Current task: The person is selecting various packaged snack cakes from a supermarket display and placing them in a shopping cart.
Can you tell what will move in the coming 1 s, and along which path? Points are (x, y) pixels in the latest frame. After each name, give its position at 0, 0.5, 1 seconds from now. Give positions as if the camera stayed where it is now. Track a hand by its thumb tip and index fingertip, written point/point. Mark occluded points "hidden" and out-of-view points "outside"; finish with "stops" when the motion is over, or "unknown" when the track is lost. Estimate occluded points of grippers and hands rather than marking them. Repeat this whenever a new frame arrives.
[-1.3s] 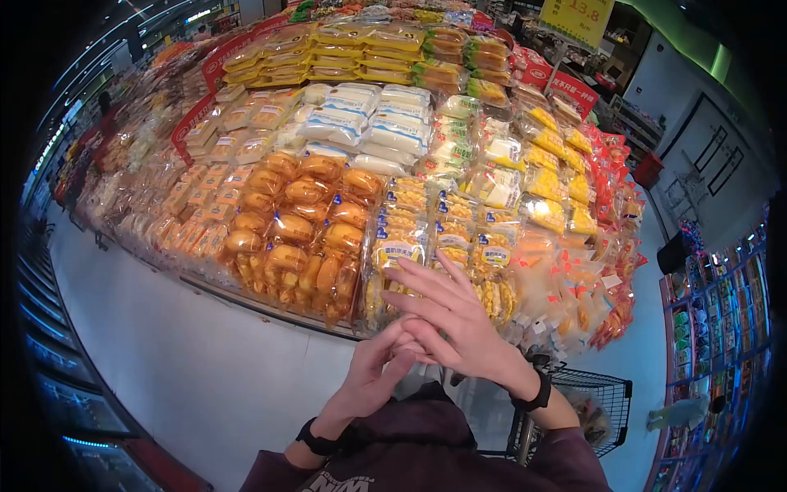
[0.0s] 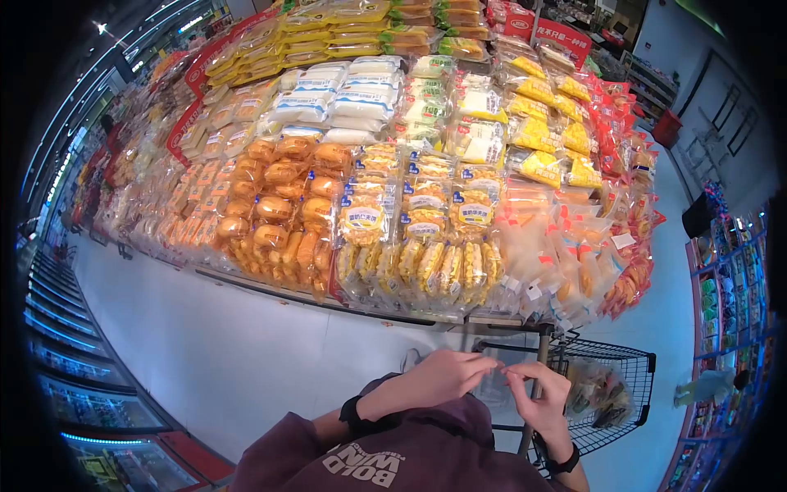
clear plastic bag: (493, 386) (520, 384) (552, 390)
left hand: (478, 377)/(497, 365) (542, 407)/(546, 399) (541, 404)/(545, 399)
right hand: (511, 376)/(513, 371) (533, 422)/(536, 416) (563, 412)/(557, 407)

